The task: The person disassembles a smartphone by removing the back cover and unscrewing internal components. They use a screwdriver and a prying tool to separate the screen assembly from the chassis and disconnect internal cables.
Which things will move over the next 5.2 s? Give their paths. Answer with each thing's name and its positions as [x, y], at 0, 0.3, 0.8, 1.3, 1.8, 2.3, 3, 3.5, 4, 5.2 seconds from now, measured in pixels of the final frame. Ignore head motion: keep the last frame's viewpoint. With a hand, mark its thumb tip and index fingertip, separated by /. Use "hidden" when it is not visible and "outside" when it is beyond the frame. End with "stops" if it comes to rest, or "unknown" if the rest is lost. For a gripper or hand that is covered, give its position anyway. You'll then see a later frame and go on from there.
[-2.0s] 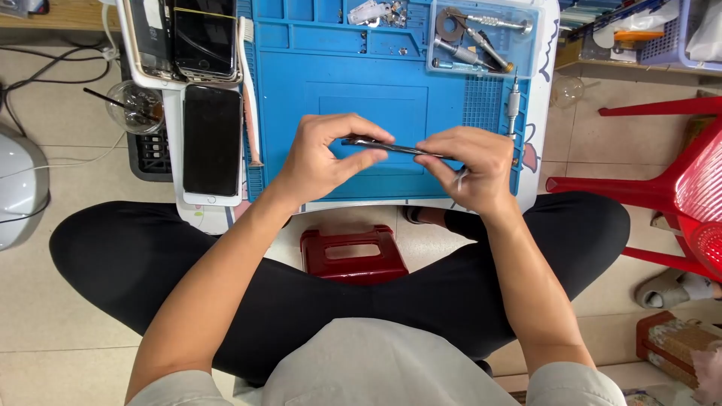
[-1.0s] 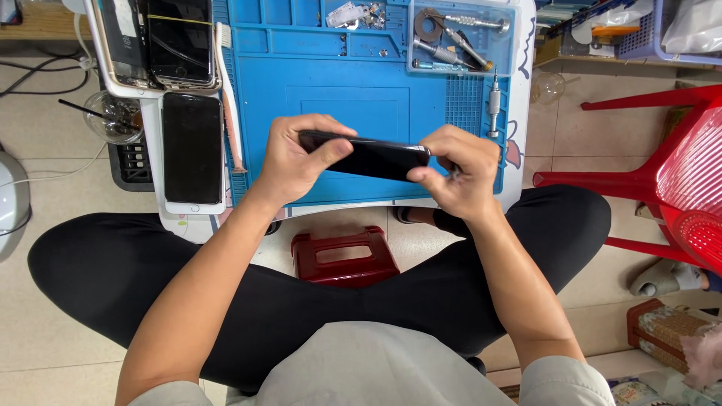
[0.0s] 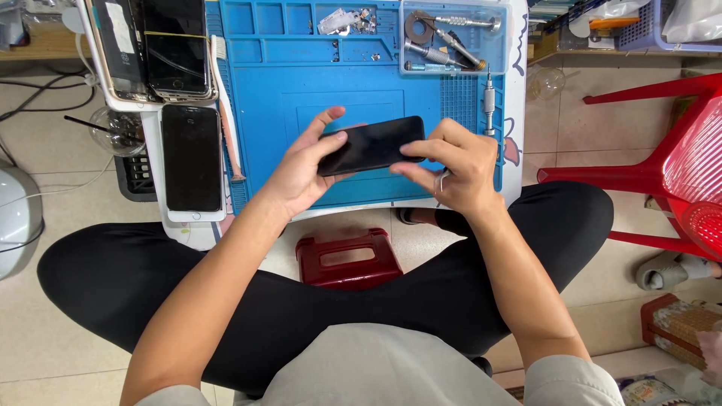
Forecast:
black smartphone with exposed back coil: [370, 145] [370, 143] [357, 134] [344, 132] [300, 115] [235, 99] [285, 119] [183, 86] [168, 177] [237, 160]
curved metal tweezers: [441, 183] [414, 176] [417, 187] [392, 196] [416, 136] [412, 113] [419, 124] stops
left hand: [344, 135]/[345, 112] [341, 146]/[353, 130] [372, 163]/[339, 101] [370, 161]/[332, 107] [276, 105]/[298, 86] [183, 80]/[250, 59] [236, 91]/[316, 106] [186, 96]/[179, 69] [235, 200]/[210, 164] [245, 175]/[248, 149]
right hand: [396, 157]/[404, 150] [391, 143]/[386, 152] [390, 147]/[387, 153] [371, 156]/[369, 162] [382, 134]/[389, 112] [396, 117]/[400, 96] [344, 172]/[333, 147] [227, 134]/[228, 136] [198, 224]/[209, 196] [244, 249]/[269, 198]

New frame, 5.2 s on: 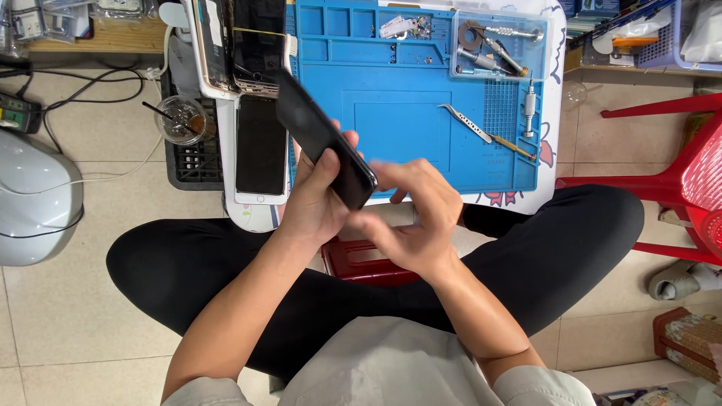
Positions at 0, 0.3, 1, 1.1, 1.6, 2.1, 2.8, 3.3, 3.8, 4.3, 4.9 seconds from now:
black smartphone with exposed back coil: [326, 141] [361, 148] [410, 199] [409, 200] [399, 202] [394, 195] [390, 177] [382, 150] [265, 14] [261, 27] [258, 27]
black smartphone with gold frame: [261, 144] [261, 144] [261, 144] [261, 144] [261, 144] [261, 144] [261, 144] [261, 144] [261, 144] [261, 144] [263, 127]
left hand: [333, 155]/[334, 132] [368, 138]/[374, 136] [406, 198]/[403, 192] [406, 199]/[403, 193] [415, 198]/[409, 187] [404, 175]/[398, 190] [403, 178]/[392, 171] [371, 145]/[378, 121] [232, 109]/[215, 90] [263, 130]/[233, 105] [282, 156]/[247, 99]
right hand: [345, 214]/[369, 170] [385, 171]/[374, 171] [414, 200]/[424, 195] [413, 200]/[422, 195] [411, 202]/[431, 207] [421, 171]/[435, 186] [422, 164]/[418, 155] [420, 160]/[419, 164] [258, 42]/[284, 70] [252, 80]/[252, 77] [483, 111]/[484, 112]

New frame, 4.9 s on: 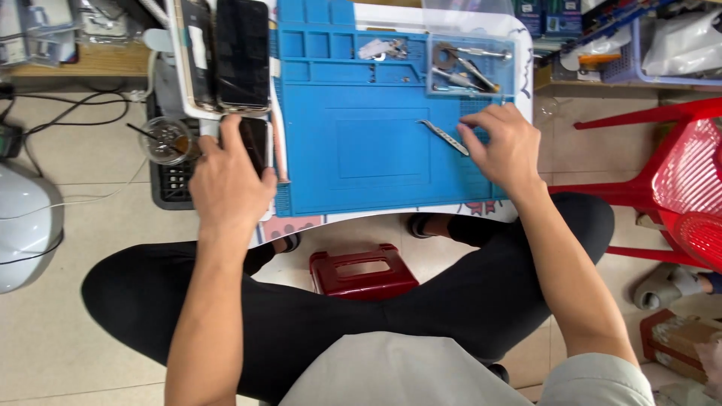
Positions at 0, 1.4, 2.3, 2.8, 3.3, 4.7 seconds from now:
black smartphone with gold frame: [250, 147] [364, 149] [364, 141] [374, 144] [382, 157] [381, 161]
silver precision screwdriver: hidden [513, 102] [481, 70] stops
gold-capped screwdriver: [478, 73] [478, 73] [476, 63] [490, 53] stops
left hand: [270, 174]/[234, 121] [385, 133]/[346, 117] [392, 172]/[355, 126] [393, 157]/[350, 140] [430, 221]/[422, 187] [364, 136]/[355, 133]
right hand: [462, 124]/[463, 124] [491, 107]/[504, 102] [471, 72]/[473, 63] [465, 92]/[464, 88] [418, 171]/[407, 152] [478, 154]/[479, 152]

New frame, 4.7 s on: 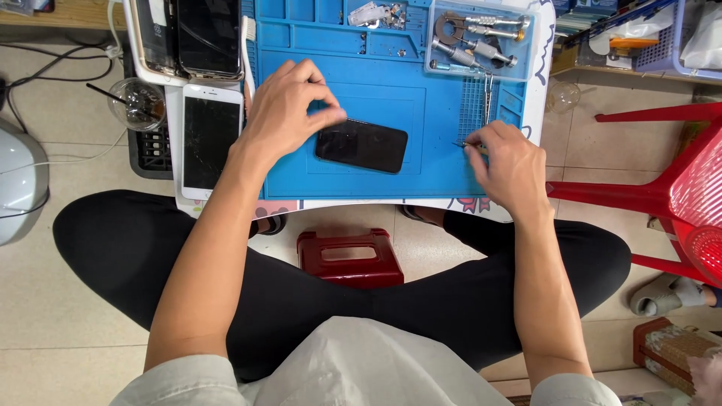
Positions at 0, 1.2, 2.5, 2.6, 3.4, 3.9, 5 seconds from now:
black smartphone with gold frame: [361, 145] [361, 151] [374, 126] [373, 124] [387, 140] [396, 138] [384, 144]
curved metal tweezers: [487, 99] [485, 95] [411, 144] [411, 143] [435, 149] [449, 149] [429, 149]
brass-handled pry knife: [474, 147] hidden [509, 118] stops
left hand: [344, 116]/[335, 111] [383, 178]/[400, 149] [405, 141]/[373, 126] [403, 138]/[371, 123] [412, 151]/[389, 143] [423, 146]/[403, 141] [413, 145]/[393, 146]
right hand: [471, 147]/[472, 145] [473, 90]/[482, 91] [416, 151]/[396, 129] [418, 151]/[398, 128] [428, 160]/[411, 144] [436, 160]/[420, 144] [424, 165]/[410, 143]

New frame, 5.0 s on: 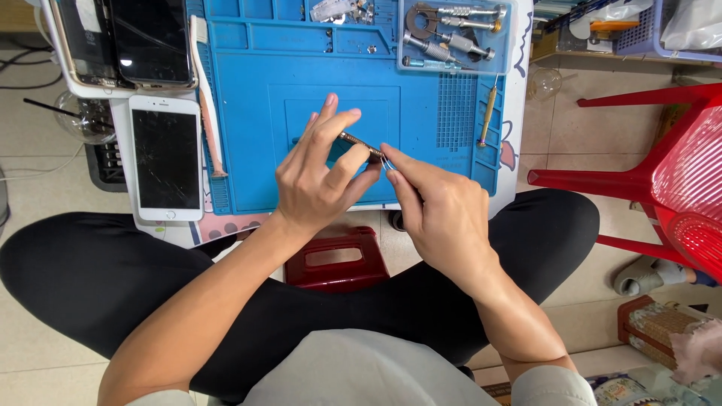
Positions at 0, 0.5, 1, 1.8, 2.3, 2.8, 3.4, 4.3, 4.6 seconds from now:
black smartphone with gold frame: [353, 150] [352, 158] [351, 142] [350, 149] [344, 146] [341, 140] [345, 137] [353, 156] [353, 157]
curved metal tweezers: [391, 168] [391, 174] [385, 162] [393, 170] [389, 169] [376, 163] [377, 157] [393, 171] [393, 175]
left hand: [385, 150]/[362, 153] [382, 159]/[362, 165] [389, 147]/[364, 148] [388, 153]/[363, 153] [375, 148]/[355, 151] [381, 143]/[352, 143] [380, 135]/[360, 136] [387, 163]/[363, 163] [376, 157]/[363, 161]
right hand: [396, 173]/[380, 149] [398, 179]/[370, 160] [389, 167]/[382, 143] [395, 172]/[378, 163] [392, 173]/[376, 154] [379, 166]/[374, 144] [383, 157]/[377, 131] [391, 171]/[379, 172] [387, 171]/[388, 180]

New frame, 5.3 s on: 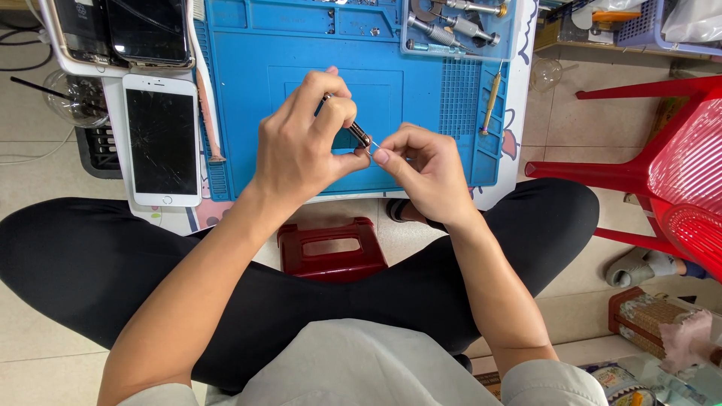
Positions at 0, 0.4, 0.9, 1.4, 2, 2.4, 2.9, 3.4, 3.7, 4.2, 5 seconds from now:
black smartphone with gold frame: [345, 125] [344, 121] [343, 122] [348, 110] [371, 146] [370, 147] [376, 153] [373, 161] [367, 134] [371, 125] [376, 117]
curved metal tweezers: [386, 153] [379, 151] [379, 176] [414, 145] [411, 152] [410, 153] [415, 165] [412, 180] [445, 115] [438, 105] [438, 105]
left hand: [369, 124]/[342, 123] [356, 125]/[335, 109] [357, 131]/[336, 112] [370, 138]/[340, 88] [380, 158]/[370, 130] [382, 152]/[371, 132] [380, 161]/[379, 147] [376, 173]/[373, 155] [377, 158]/[363, 114] [390, 143]/[400, 130] [371, 148]/[382, 86]
right hand: [377, 151]/[375, 158] [369, 144]/[369, 151] [370, 141]/[367, 159] [411, 148]/[408, 148] [402, 149]/[393, 139] [402, 152]/[394, 138] [405, 152]/[396, 145] [395, 159]/[388, 155] [436, 114]/[435, 110] [414, 131]/[399, 127] [406, 141]/[401, 116]

